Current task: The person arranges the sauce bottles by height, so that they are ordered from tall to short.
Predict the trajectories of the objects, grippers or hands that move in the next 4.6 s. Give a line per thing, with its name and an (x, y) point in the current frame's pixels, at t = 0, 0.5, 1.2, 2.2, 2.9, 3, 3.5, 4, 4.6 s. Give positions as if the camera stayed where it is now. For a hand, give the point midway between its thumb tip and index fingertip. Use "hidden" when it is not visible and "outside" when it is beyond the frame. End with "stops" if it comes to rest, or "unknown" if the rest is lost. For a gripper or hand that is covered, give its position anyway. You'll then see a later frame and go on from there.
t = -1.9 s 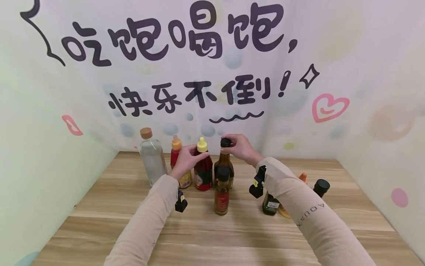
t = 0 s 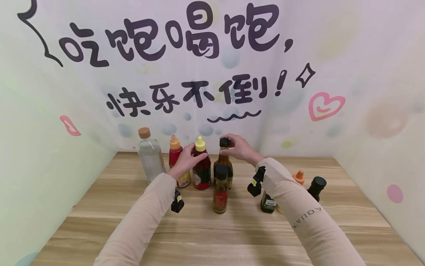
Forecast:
left hand: (204, 149) (200, 147) (203, 151) (228, 169) (225, 173) (225, 173) (225, 175) (226, 175) (229, 167)
right hand: (219, 145) (228, 138) (259, 137) (294, 165) (292, 177) stops

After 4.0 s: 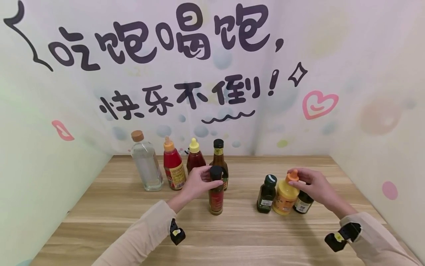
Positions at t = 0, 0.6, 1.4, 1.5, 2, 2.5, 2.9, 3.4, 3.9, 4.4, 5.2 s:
amber oil bottle with red label and black cap: (216, 192) (218, 186) (236, 180) (238, 180) (239, 176) (238, 173) stops
yellow squeeze bottle with orange cap: (286, 194) (286, 195) (286, 195) (286, 195) (287, 194) (287, 194) (287, 194) (287, 194) (287, 194) (287, 194) (284, 176)
left hand: (220, 176) (222, 169) (241, 164) (242, 164) (245, 161) stops
right hand: (287, 177) (287, 177) (288, 177) (288, 178) (288, 177) (288, 178) (287, 178) (287, 178) (286, 179) (286, 179) (282, 161)

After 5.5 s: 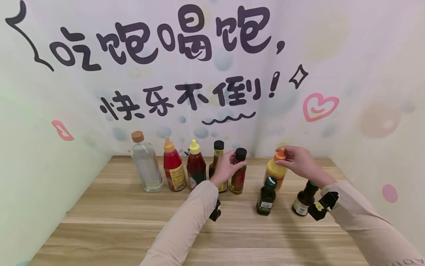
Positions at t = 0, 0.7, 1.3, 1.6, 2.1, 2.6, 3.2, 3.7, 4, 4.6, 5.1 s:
yellow squeeze bottle with orange cap: (275, 172) (260, 174) stops
left hand: (245, 159) (244, 159) (245, 159) (244, 159) (244, 159) (243, 157) (239, 154) (244, 150) (256, 154) (274, 173) (272, 182)
right hand: (274, 157) (259, 159) (255, 162) (255, 162) (256, 162) (258, 160) (268, 155) (286, 155) (299, 158) (311, 168) (308, 179)

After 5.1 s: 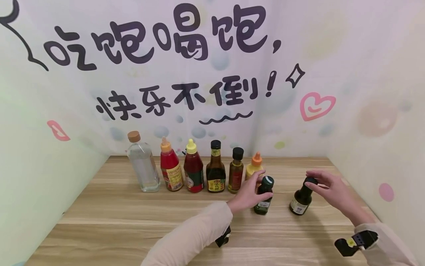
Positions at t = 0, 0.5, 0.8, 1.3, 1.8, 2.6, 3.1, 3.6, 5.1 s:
small square dark green bottle: (264, 196) (264, 196) (264, 196) (264, 196) (266, 198) (271, 196) (273, 191) (279, 184) (274, 182)
left hand: (269, 181) (270, 187) (270, 188) (270, 188) (272, 189) (278, 188) (282, 183) (287, 176) (281, 169)

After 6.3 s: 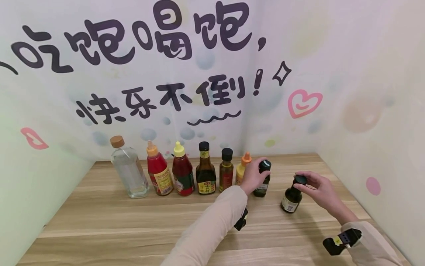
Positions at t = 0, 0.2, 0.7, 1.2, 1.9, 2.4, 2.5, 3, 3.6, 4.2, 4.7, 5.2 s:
small round dark bottle with white label: (292, 195) (292, 195) (293, 194) (293, 195) (293, 191) (289, 182) (287, 181) (281, 178) stops
right hand: (294, 180) (294, 179) (293, 181) (293, 181) (295, 177) (288, 166) (286, 165) (280, 163) (277, 164) (277, 165) (277, 164) (284, 162)

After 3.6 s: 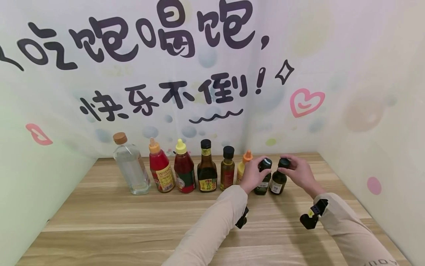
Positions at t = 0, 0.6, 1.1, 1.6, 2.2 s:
right hand: (278, 162) (279, 164) (279, 163) (285, 161) (293, 162)

